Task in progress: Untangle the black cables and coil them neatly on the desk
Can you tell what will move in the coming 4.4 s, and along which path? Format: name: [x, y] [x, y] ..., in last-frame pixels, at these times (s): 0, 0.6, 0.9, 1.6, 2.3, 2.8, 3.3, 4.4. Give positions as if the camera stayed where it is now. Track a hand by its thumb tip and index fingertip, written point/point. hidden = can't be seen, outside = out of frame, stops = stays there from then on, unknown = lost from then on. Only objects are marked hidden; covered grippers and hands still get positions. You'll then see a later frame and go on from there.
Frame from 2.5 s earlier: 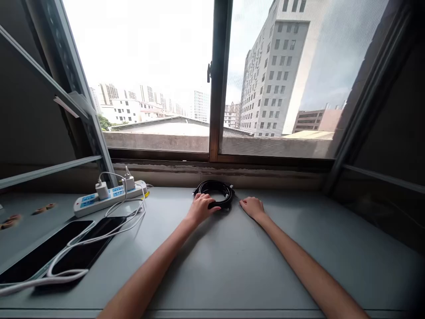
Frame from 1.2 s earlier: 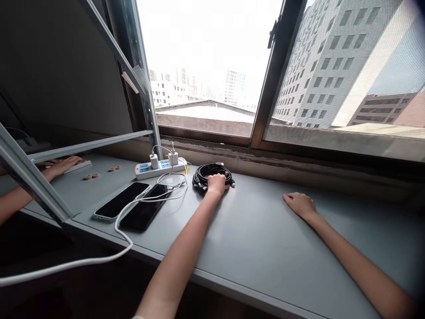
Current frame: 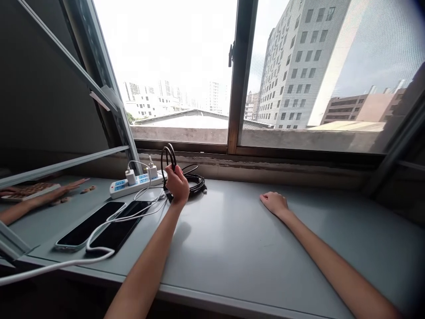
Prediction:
black HDMI cable: [173, 168] [204, 159] [252, 209] [249, 181] [221, 151] [227, 126] [229, 136] [240, 129]
left hand: [175, 167]/[176, 167] [222, 184]/[223, 180] [263, 226]/[253, 224] [251, 189]/[251, 198] [234, 122]/[241, 129] [170, 107]/[182, 121] [161, 103]/[178, 130] [250, 138]/[238, 160]

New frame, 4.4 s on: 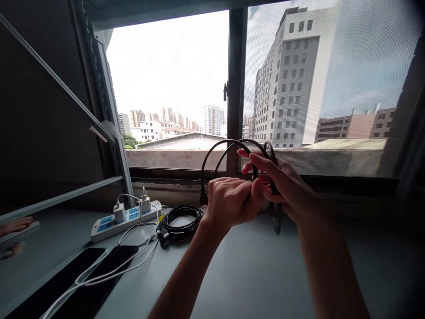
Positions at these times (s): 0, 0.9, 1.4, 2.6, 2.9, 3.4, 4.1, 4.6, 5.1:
black HDMI cable: [242, 168] [248, 191] [242, 192] [269, 175] [258, 177] [249, 171] [260, 169] [248, 165] [247, 171]
left hand: [255, 181]/[243, 207] [225, 169]/[226, 156] [222, 157]/[214, 183] [245, 176]/[246, 196] [242, 175]/[245, 207] [227, 168]/[229, 187] [248, 194]/[256, 198] [229, 169]/[231, 164] [224, 158]/[226, 158]
right hand: [250, 155]/[240, 155] [245, 184]/[239, 179] [243, 166]/[256, 175] [277, 157]/[304, 192] [262, 163]/[288, 193] [258, 156]/[275, 173] [270, 151]/[289, 181] [256, 153]/[271, 168] [261, 151]/[267, 135]

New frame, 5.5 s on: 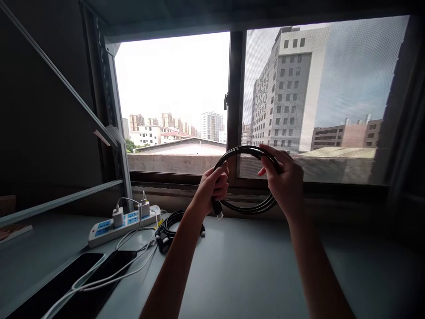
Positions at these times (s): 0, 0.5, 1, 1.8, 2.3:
black HDMI cable: [246, 180] [244, 189] [238, 187] [248, 189] [242, 205]
left hand: [229, 164]/[226, 175] [223, 160]/[227, 166] [229, 162]/[228, 171] [230, 161]/[222, 176] [224, 199]/[226, 193]
right hand: [264, 157]/[259, 146] [251, 161]/[246, 155] [247, 166]/[249, 172] [249, 163]/[249, 157] [248, 189]/[251, 183]

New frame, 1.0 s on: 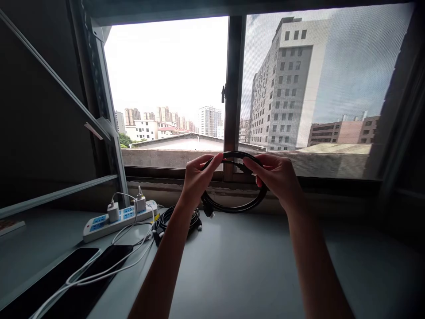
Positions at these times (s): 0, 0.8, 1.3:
black HDMI cable: [234, 182] [244, 184] [238, 200]
left hand: [225, 156]/[223, 165] [226, 155]/[218, 170] [221, 193]/[222, 188]
right hand: [244, 159]/[246, 167] [246, 156]/[245, 150] [245, 183]/[247, 178]

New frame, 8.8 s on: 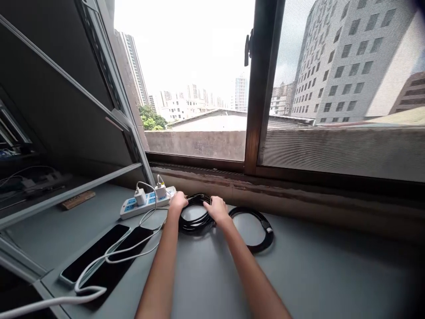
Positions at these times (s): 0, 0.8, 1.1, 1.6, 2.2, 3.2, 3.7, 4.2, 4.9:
bundle of coiled black cables: [195, 214] [196, 216] [198, 217] [197, 225] [194, 219] [194, 224] stops
black HDMI cable: hidden hidden hidden hidden [188, 184] [220, 196] [187, 198] [143, 237] [144, 259]
left hand: [191, 195]/[188, 194] [194, 194]/[191, 194] [202, 189]/[198, 199] [203, 198]/[195, 207] [185, 172]/[185, 173] [204, 162]/[205, 165] [229, 195]/[236, 168] [166, 280]/[187, 239] unknown
right hand: [206, 202]/[210, 200] [207, 208]/[210, 207] [208, 209]/[211, 205] [207, 214]/[210, 210] [208, 196]/[211, 198] [236, 161]/[241, 162] [192, 238]/[214, 190] [248, 301]/[238, 288] [155, 245]/[174, 201]

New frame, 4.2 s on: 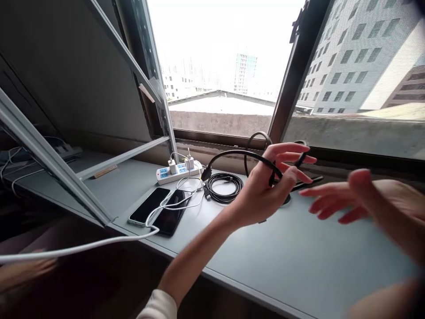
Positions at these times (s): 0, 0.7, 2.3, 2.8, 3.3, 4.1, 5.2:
black HDMI cable: [259, 162] [260, 175] hidden hidden [313, 180] [279, 148] [307, 149]
left hand: [303, 170]/[312, 152] [275, 213]/[284, 245] [165, 241]/[166, 224] unknown
right hand: [342, 181]/[309, 196] [277, 162]/[261, 147] unknown

